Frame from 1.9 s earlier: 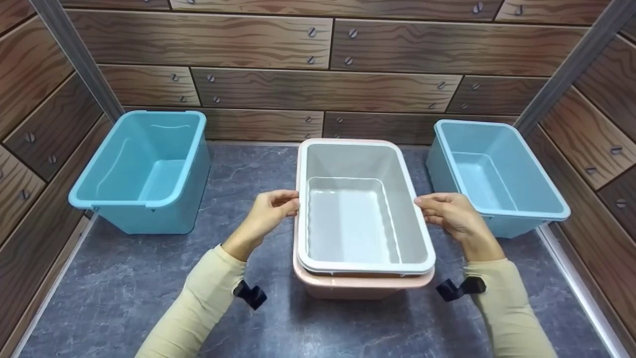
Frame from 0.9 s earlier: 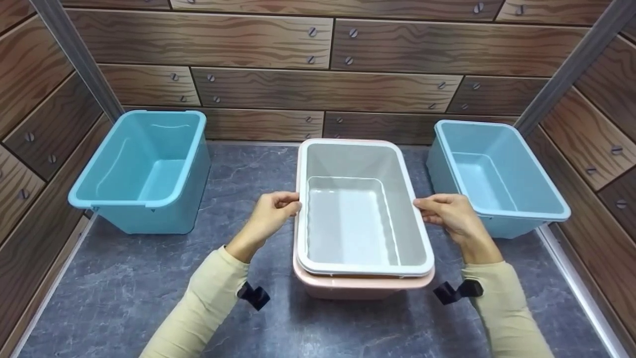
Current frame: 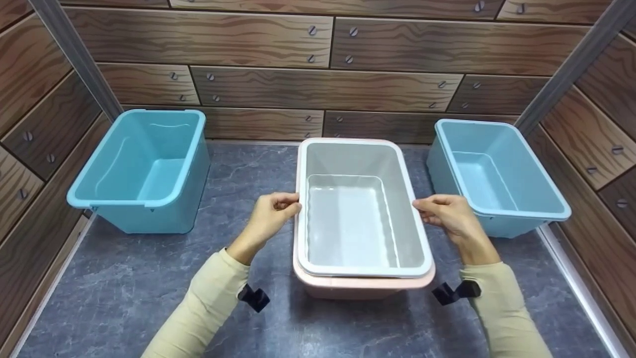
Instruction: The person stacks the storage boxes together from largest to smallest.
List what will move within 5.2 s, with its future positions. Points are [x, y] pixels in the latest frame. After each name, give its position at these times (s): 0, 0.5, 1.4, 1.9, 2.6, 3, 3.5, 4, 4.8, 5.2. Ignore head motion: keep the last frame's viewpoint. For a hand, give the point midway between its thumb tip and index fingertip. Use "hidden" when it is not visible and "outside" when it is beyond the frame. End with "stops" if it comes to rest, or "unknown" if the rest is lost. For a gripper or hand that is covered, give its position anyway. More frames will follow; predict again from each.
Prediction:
white plastic box: [360, 207] [360, 206] [350, 205] [337, 202] stops
pink plastic box: [362, 284] [362, 284] [352, 283] [339, 279] stops
left hand: [311, 206] [309, 205] [300, 206] [289, 203] [284, 202] [283, 203] [279, 202] [289, 205] [323, 227] [339, 231]
right hand: [421, 208] [422, 206] [410, 205] [398, 202] [395, 205] [405, 209] [426, 209] [454, 214] [476, 213] [480, 212]

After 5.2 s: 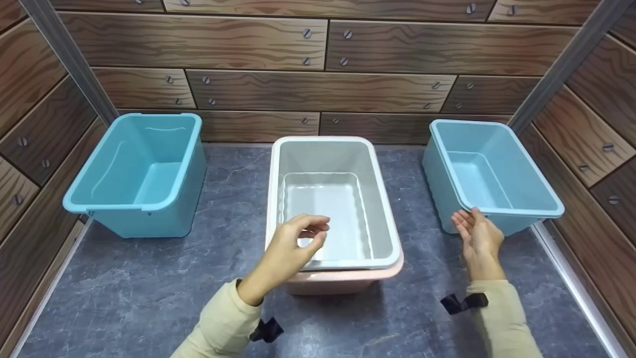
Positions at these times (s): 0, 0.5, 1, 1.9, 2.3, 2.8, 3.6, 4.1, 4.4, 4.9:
light blue plastic box: [489, 176] [489, 176] [489, 176] [489, 176] [489, 176] [489, 176] [480, 179] [475, 181] stops
left hand: [336, 231] [365, 242] [388, 255] [420, 290] [426, 304] [430, 310] [424, 302] stops
right hand: [476, 210] [476, 210] [476, 210] [465, 215] [475, 217] [480, 216] [477, 216] [470, 221] [468, 222] [491, 221]

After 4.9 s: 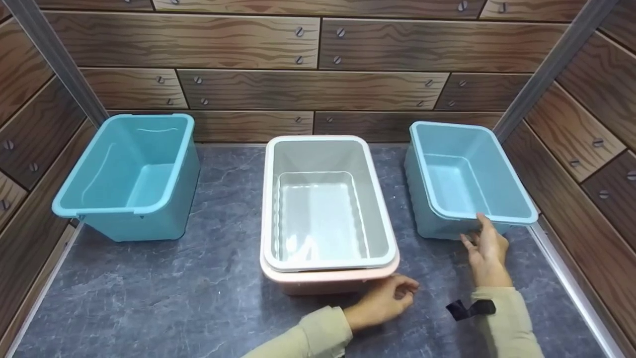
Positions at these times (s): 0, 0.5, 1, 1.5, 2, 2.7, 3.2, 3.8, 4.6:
light blue plastic box: [466, 179] [466, 179] [465, 180] [457, 183] [456, 183] [457, 185] [451, 188] [447, 190] [447, 191]
left hand: [421, 296] [421, 295] [424, 288] [427, 287] [428, 287] [430, 287] [430, 276] [426, 258] [425, 245]
right hand: [485, 218] [482, 217] [483, 219] [479, 227] [486, 225] [504, 226] [499, 229] [501, 233] [508, 230]

